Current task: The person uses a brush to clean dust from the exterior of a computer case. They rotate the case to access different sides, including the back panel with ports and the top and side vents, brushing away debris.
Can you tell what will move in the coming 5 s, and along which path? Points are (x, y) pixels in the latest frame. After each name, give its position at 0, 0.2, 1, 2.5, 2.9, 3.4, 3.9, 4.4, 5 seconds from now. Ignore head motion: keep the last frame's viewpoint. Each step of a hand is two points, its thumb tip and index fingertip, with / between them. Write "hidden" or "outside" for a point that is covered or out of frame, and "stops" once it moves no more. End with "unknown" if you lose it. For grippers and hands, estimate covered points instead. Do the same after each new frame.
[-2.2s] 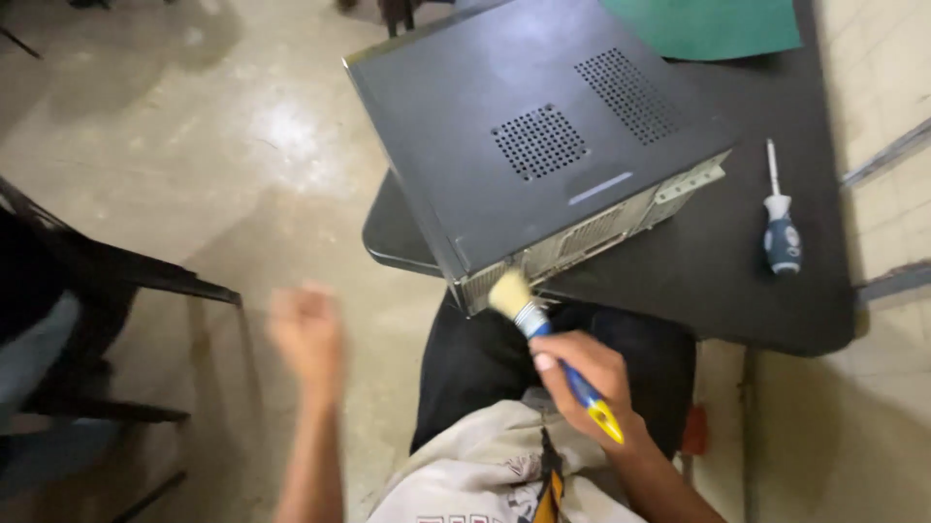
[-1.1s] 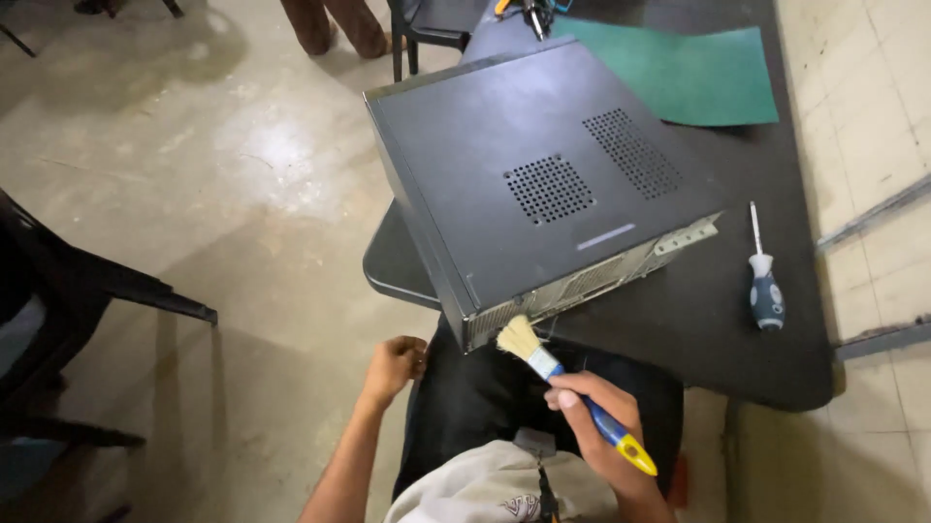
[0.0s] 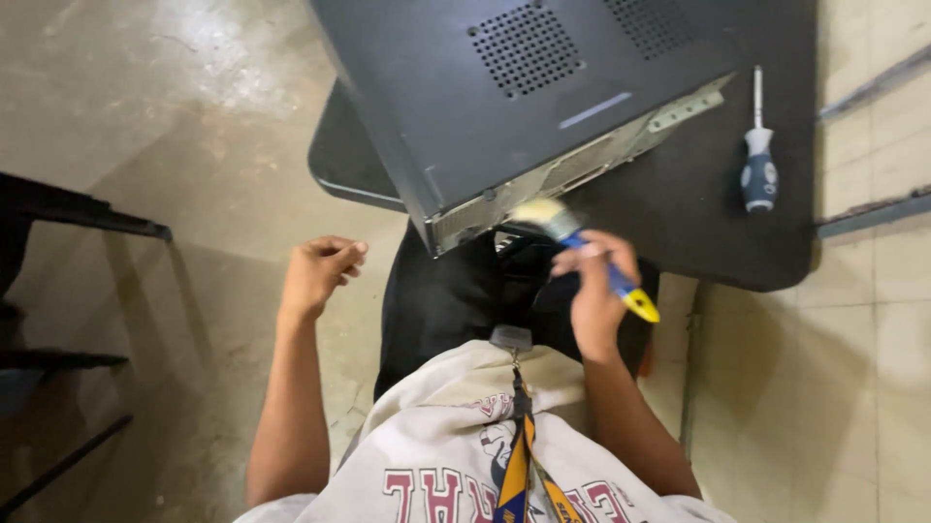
black computer case: (509, 70) (509, 70) (509, 70) (623, 63) (568, 73) (566, 98) (565, 117) (592, 134) (589, 98)
blue and yellow paintbrush: (585, 254) (574, 262) (703, 226) outside outside outside (759, 334) outside outside
left hand: (361, 248)/(359, 252) (346, 232)/(353, 245) (484, 206)/(438, 148) (455, 252)/(357, 192) (472, 262)/(439, 177) (458, 262)/(437, 180) (450, 240)/(438, 191) (436, 199)/(422, 186) (480, 264)/(446, 227)
right hand: (587, 250)/(578, 243) (582, 251)/(568, 247) (721, 225)/(714, 200) outside outside outside (698, 299)/(715, 265) outside outside

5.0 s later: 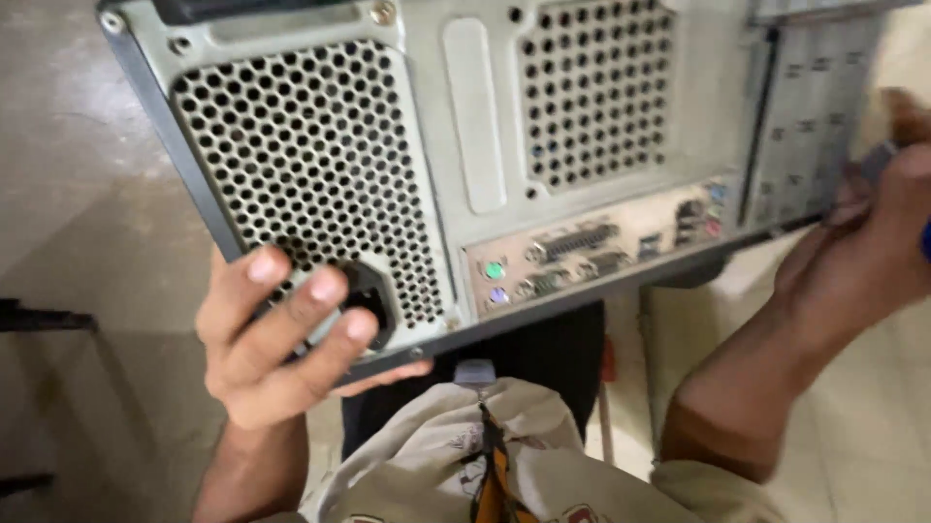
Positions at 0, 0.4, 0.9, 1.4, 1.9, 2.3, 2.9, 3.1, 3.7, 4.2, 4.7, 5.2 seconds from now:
black computer case: (502, 153) (482, 154) (474, 141) (460, 138) (464, 141) (460, 138) (502, 129) (503, 132) (518, 129) (520, 138) stops
blue and yellow paintbrush: (913, 196) (873, 319) (874, 325) (850, 373) (887, 335) (842, 358) (824, 349) (739, 378) (747, 357) (792, 330) (732, 384) (827, 393)
left hand: (410, 347)/(359, 320) (402, 337)/(352, 311) (357, 290)/(335, 274) (408, 331)/(340, 299) (408, 332)/(341, 299) (412, 330)/(332, 294) (456, 339)/(371, 286) (458, 343)/(371, 287) (456, 339)/(377, 282) (458, 336)/(375, 284) stops
right hand: (910, 149)/(913, 126) (723, 240)/(729, 231) (715, 229)/(734, 206) (677, 251)/(676, 244) (705, 263)/(707, 260) (657, 280)/(653, 281) (658, 272)/(653, 293) (569, 311)/(554, 324) (583, 341)/(547, 349) (609, 226)/(594, 218) (567, 264)/(575, 250) (661, 383)/(627, 292)

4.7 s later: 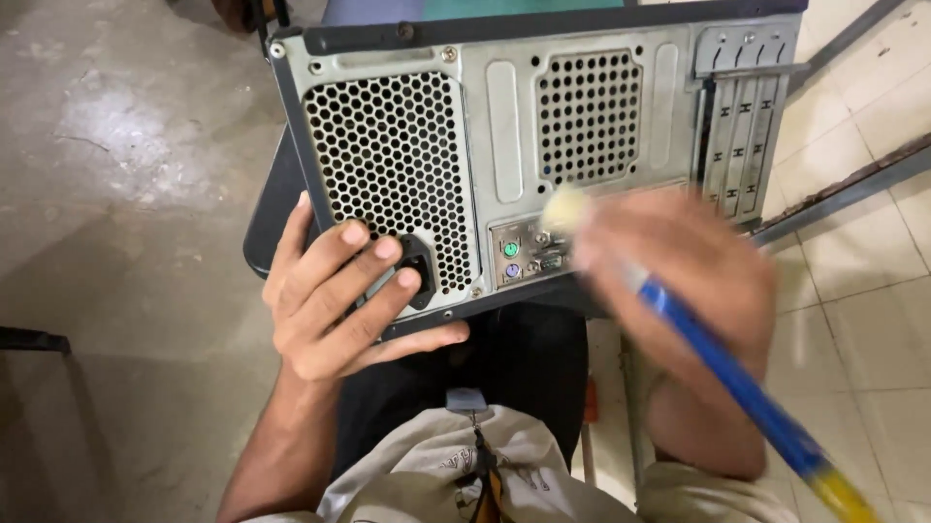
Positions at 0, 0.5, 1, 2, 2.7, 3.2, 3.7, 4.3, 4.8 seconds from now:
blue and yellow paintbrush: (698, 346) (764, 342) (709, 367) (791, 331) (820, 321) (843, 296) (695, 331) (754, 248) (777, 248)
left hand: (474, 326)/(414, 274) (471, 327)/(411, 276) (471, 330)/(411, 279) (467, 334)/(404, 281) (465, 340)/(401, 288) (472, 344)/(412, 289) stops
right hand: (568, 258)/(575, 245) (645, 343)/(616, 277) (619, 335)/(619, 305) (671, 264)/(673, 267) (734, 252)/(753, 247) (792, 230)/(799, 224) (651, 309)/(650, 319) (717, 243)/(707, 248) unknown

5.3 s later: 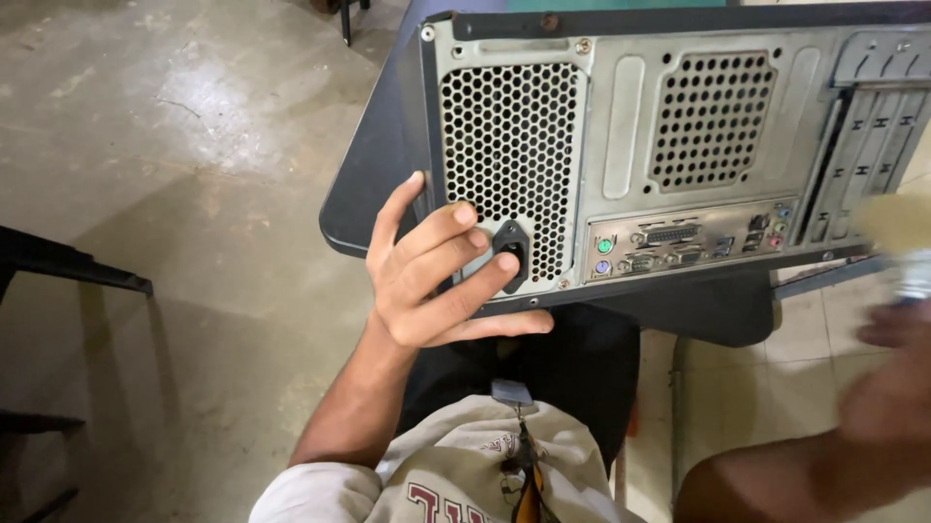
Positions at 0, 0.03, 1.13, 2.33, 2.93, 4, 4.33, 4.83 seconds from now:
blue and yellow paintbrush: (913, 276) (889, 298) (863, 344) (861, 282) (842, 350) outside (930, 358) (875, 374)
left hand: (559, 328)/(509, 260) (559, 328)/(510, 260) (560, 327)/(512, 266) (562, 325)/(465, 271) (561, 327)/(478, 267) (545, 327)/(471, 268) stops
right hand: (915, 325)/(877, 322) (876, 320)/(848, 331) (834, 307)/(829, 301) (883, 280)/(839, 276) (825, 314)/(783, 299) outside/(892, 280) (895, 292)/(869, 293) (853, 335)/(830, 334)

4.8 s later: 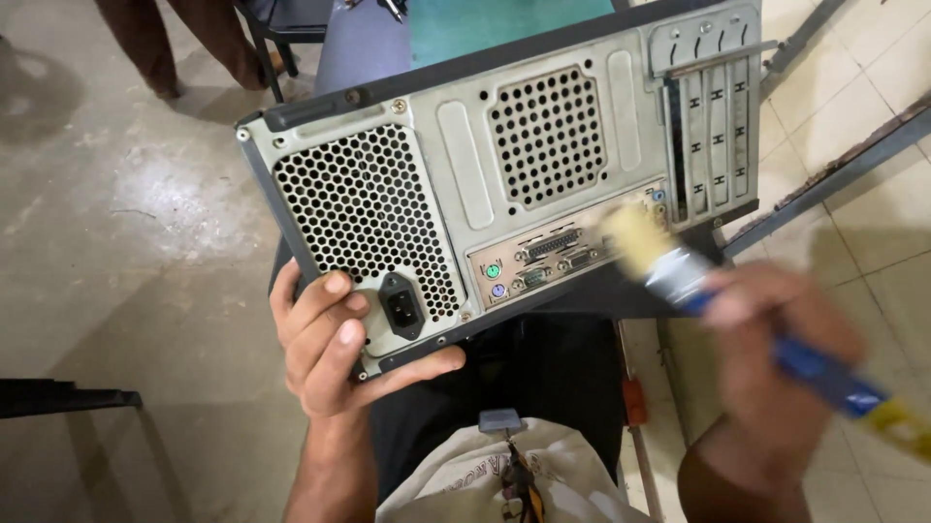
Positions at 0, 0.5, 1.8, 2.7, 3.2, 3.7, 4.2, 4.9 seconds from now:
black computer case: (502, 186) (511, 185) (500, 189) (487, 219) (437, 197) (432, 189) (386, 197) (382, 191)
blue and yellow paintbrush: (764, 334) (698, 385) (898, 251) (776, 211) (638, 323) (633, 320) (545, 359) (573, 260)
left hand: (466, 355)/(352, 330) (465, 355)/(356, 328) (460, 362)/(361, 330) (364, 387)/(267, 333) (274, 292)/(281, 274) (258, 309)/(226, 309) (214, 201)/(154, 178) (303, 185)/(221, 168)
right hand: (737, 302)/(719, 305) (641, 338)/(622, 331) (896, 210)/(869, 216) (766, 159)/(731, 138) (624, 286)/(617, 257) (612, 284)/(612, 260) (541, 361)/(520, 331) (566, 247)/(553, 247)

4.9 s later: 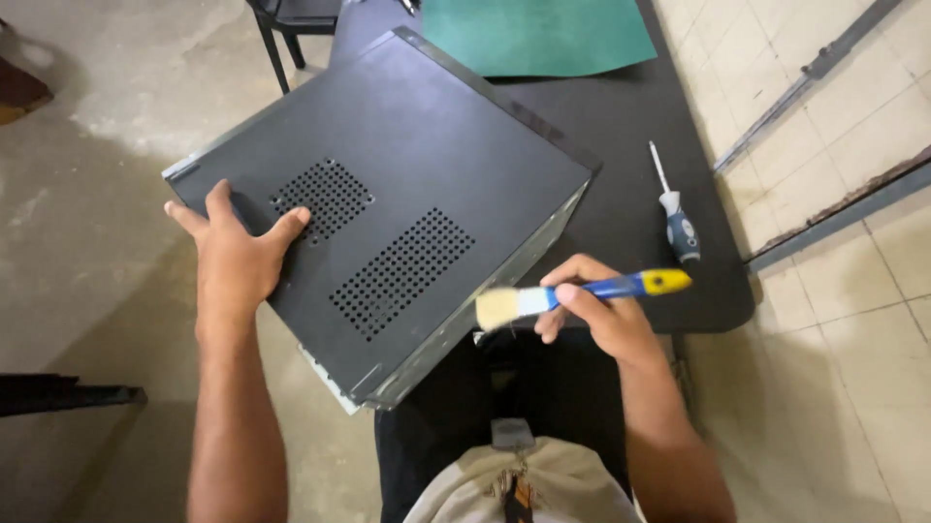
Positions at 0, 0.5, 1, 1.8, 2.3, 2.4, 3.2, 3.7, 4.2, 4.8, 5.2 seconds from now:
black computer case: (386, 215) (377, 236) (395, 247) (375, 201) (375, 208) stops
blue and yellow paintbrush: (582, 293) (613, 211) (627, 284) (626, 241) (574, 248) (608, 235) (613, 255) (583, 246) (609, 224) (614, 240) (619, 250)
left hand: (304, 212)/(221, 191) (290, 221)/(214, 170) (280, 208)/(209, 185) (317, 82)/(285, 91) (309, 83)/(287, 93) (304, 79)/(282, 92) (297, 80)/(278, 88) stops
right hand: (575, 281)/(561, 277) (591, 204)/(596, 189) (585, 285)/(598, 271) (635, 221)/(579, 215) (569, 228)/(554, 246) (595, 209)/(566, 225) (601, 222)/(570, 226) (575, 234)/(574, 233) (598, 202)/(591, 194) (605, 217)/(591, 215) (625, 239)/(595, 217)

